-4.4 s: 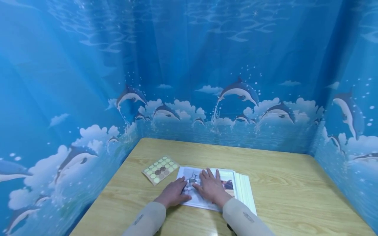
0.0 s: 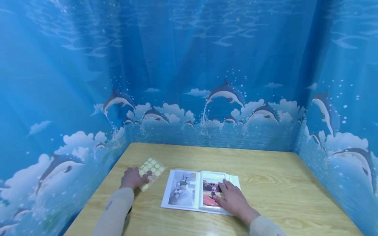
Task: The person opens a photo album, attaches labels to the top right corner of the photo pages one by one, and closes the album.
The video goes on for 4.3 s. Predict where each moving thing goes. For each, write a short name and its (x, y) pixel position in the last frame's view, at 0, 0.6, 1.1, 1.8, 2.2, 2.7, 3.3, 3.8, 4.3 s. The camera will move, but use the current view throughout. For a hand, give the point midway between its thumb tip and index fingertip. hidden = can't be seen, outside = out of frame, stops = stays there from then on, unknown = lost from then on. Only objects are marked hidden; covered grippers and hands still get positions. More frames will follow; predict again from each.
yellow sheet of round stickers: (151, 173) (156, 165) (174, 163) (195, 165) (201, 167) (204, 168) (208, 163) stops
round brown sticker: hidden hidden (170, 166) (190, 169) (197, 171) (201, 171) (206, 167) (206, 167) (202, 169)
left hand: (142, 175) (153, 169) (169, 168) (191, 170) (197, 172) (193, 170) (188, 165) (191, 164) (198, 169)
right hand: (216, 190) (216, 190) (213, 183) (207, 169) (207, 170) (212, 169) (216, 166) (216, 166) (213, 167)

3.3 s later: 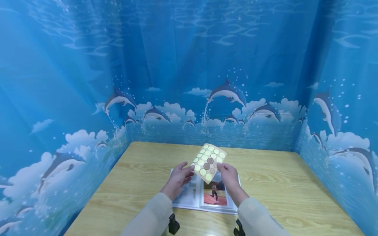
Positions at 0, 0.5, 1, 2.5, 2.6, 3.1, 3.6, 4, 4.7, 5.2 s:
round brown sticker: (207, 167) (207, 166) (203, 168) (204, 170) (204, 170) (203, 171) stops
left hand: (189, 164) (192, 163) (199, 168) (201, 174) stops
right hand: (217, 165) (217, 165) (214, 166) (203, 170) (203, 170) (202, 173) (202, 174) stops

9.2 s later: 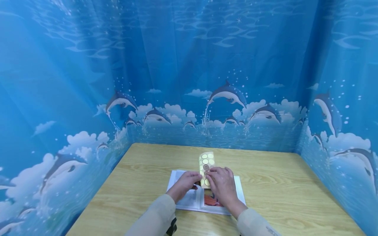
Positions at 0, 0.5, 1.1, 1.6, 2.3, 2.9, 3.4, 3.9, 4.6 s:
yellow sheet of round stickers: (206, 168) (207, 168) (205, 168) (194, 166) (167, 166) (156, 172) (158, 180) stops
round brown sticker: (207, 174) (208, 172) (209, 169) (215, 172) (220, 174) (224, 175) stops
left hand: (203, 179) (203, 178) (200, 178) (188, 176) (160, 175) (146, 179) (148, 178) (168, 171) (199, 181)
right hand: (206, 176) (207, 174) (210, 171) (216, 172) (222, 175) (226, 177) stops

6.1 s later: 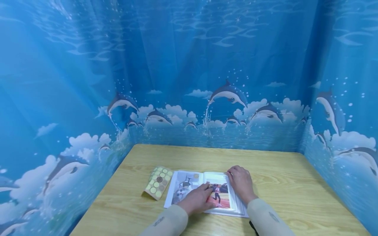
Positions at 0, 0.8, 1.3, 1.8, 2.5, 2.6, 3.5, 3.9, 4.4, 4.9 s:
right hand: (227, 173) (223, 177) (220, 180) (219, 183) stops

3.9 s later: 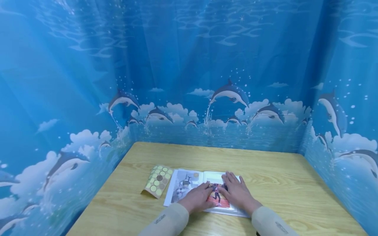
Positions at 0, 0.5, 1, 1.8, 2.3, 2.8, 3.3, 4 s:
right hand: (220, 182) (222, 182) (219, 183) (227, 184) (233, 186) stops

